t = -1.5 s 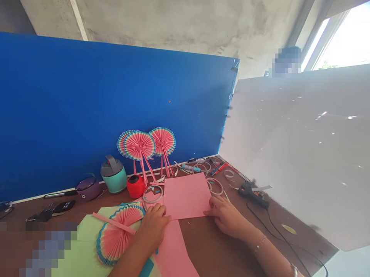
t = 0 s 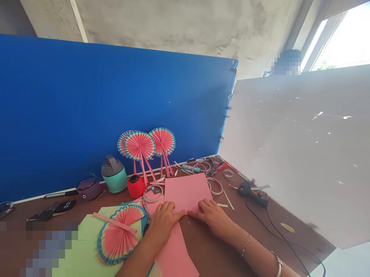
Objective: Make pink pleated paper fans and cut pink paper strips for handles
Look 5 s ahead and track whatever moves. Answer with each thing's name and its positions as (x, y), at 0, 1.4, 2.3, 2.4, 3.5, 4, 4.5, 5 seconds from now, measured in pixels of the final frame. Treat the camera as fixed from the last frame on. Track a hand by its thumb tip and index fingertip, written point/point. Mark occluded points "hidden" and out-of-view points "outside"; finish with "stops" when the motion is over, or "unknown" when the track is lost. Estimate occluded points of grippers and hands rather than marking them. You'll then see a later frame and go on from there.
pink paper sheet: (188, 193) (171, 202) (144, 185) (140, 187) (133, 194) stops
black-handled scissors: hidden (146, 230) (153, 230) (157, 230) (168, 227) stops
left hand: (174, 215)/(188, 211) (179, 207)/(182, 221) (146, 195)/(146, 199) (144, 197)/(143, 200) (132, 202)/(136, 203) stops
right hand: (209, 215)/(193, 210) (200, 217)/(196, 220) (162, 227)/(159, 223) (166, 226)/(163, 222) (175, 236)/(174, 230) stops

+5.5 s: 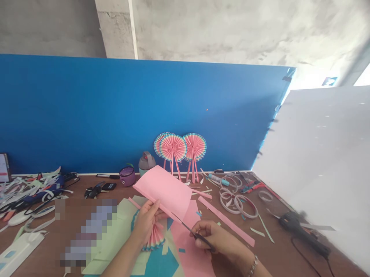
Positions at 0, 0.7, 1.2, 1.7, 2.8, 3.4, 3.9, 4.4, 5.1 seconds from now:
pink paper sheet: (164, 192) (165, 192) (166, 194) (168, 195) (169, 194) (172, 198) stops
left hand: (166, 200)/(166, 201) (166, 200)/(168, 201) (167, 200)/(168, 202) (169, 201)/(171, 202) (171, 202)/(172, 204) (173, 204)/(174, 207) (172, 204)/(171, 208) (174, 205)/(172, 210) (175, 207)/(173, 210)
right hand: (199, 246)/(197, 238) (198, 247)/(196, 239) (197, 248)/(196, 239) (196, 247)/(196, 239) (194, 246)/(195, 239) stops

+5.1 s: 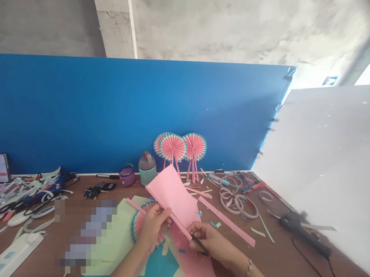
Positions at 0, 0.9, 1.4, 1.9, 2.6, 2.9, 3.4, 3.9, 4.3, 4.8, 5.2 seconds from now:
pink paper sheet: (173, 198) (177, 195) (177, 197) (178, 198) (179, 200) (181, 200) (181, 200) (181, 203) (183, 202) stops
right hand: (191, 247)/(193, 239) (197, 249)/(191, 238) (197, 249)/(191, 237) (199, 247)/(191, 237) (197, 249)/(191, 239) (192, 248)/(190, 238) (194, 247)/(190, 238) (190, 248)/(189, 239) stops

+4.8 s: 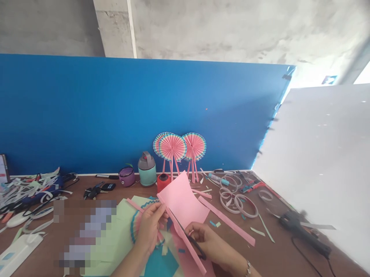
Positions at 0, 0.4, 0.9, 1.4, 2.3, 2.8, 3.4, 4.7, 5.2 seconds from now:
pink paper sheet: (183, 202) (183, 204) (187, 205) (187, 205) (190, 207) (191, 209) (197, 201) stops
black-handled scissors: (188, 236) (188, 235) (188, 234) (188, 235) (188, 233) (189, 233) (208, 215) stops
folded pink paper strip: hidden hidden hidden hidden (185, 242) (185, 243) (176, 237) (185, 237) (181, 224)
left hand: (169, 203)/(169, 209) (172, 205)/(172, 212) (175, 207)/(175, 212) (170, 204)/(171, 210) (176, 209)/(176, 216) (180, 212)/(178, 220) (170, 206)/(169, 211) (173, 207)/(171, 214) (182, 214)/(180, 220)
right hand: (190, 249)/(190, 239) (190, 248)/(190, 239) (186, 250)/(189, 239) (187, 249)/(189, 238) (188, 247)/(191, 237) (186, 245)/(190, 235) (214, 219)/(214, 214) (216, 219)/(214, 215) (191, 225)/(192, 238)

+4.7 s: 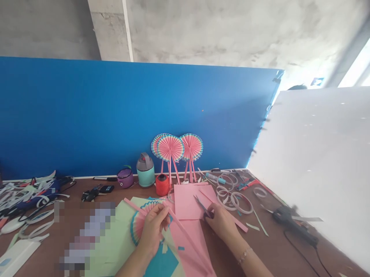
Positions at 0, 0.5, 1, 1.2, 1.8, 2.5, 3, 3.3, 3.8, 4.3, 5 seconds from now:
pink pleated fan with blue edge: (142, 222) (142, 222) (142, 222) (142, 222) (142, 222) (151, 224) (144, 209) (145, 207) (161, 226) stops
folded pink paper strip: (184, 232) (180, 220) (181, 218) (183, 217) (189, 230) (190, 230) (188, 225) stops
folded pink paper strip: (136, 208) (136, 208) (136, 208) (136, 208) (129, 206) (125, 194) stops
thin white tape roll: (172, 197) (172, 197) (172, 197) (172, 197) (172, 197) (172, 197) (169, 194) (175, 188) (176, 179) (168, 182) (170, 188)
left hand: (172, 206)/(170, 213) (181, 213)/(179, 219) (171, 206)/(171, 214) (165, 202)/(166, 210) (160, 198)/(161, 195) (159, 210)/(160, 213) (157, 196)/(154, 200) (154, 192)/(152, 196) (167, 211)/(171, 210) (168, 201)/(173, 191) (165, 196)/(164, 201)
right hand: (213, 217)/(212, 213) (190, 223)/(190, 236) (193, 223)/(196, 235) (198, 223)/(202, 234) (214, 226)/(217, 233) (190, 215)/(187, 217) (176, 200)/(173, 201) (182, 188)/(181, 191) (190, 187)/(188, 190) (180, 198)/(179, 202) (183, 199)/(178, 203)

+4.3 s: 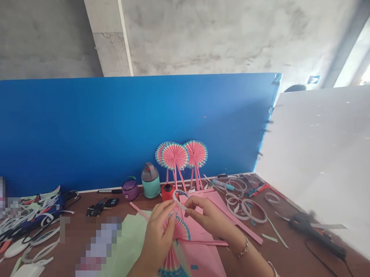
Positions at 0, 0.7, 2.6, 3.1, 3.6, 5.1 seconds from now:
pink pleated fan with blue edge: (173, 243) (173, 243) (173, 243) (173, 243) (173, 243) (169, 237)
thin white tape roll: (181, 199) (182, 205) (196, 200) hidden hidden hidden
left hand: (177, 214)/(181, 203) (174, 209)/(173, 214) (163, 210)/(163, 213) (176, 212)/(175, 214) (174, 212)/(172, 205) (176, 230)/(177, 233)
right hand: (190, 210)/(188, 215) (192, 211)/(188, 216) (201, 203)/(193, 203) (197, 214)/(187, 203) (189, 212)/(186, 215) (188, 217)/(187, 202)

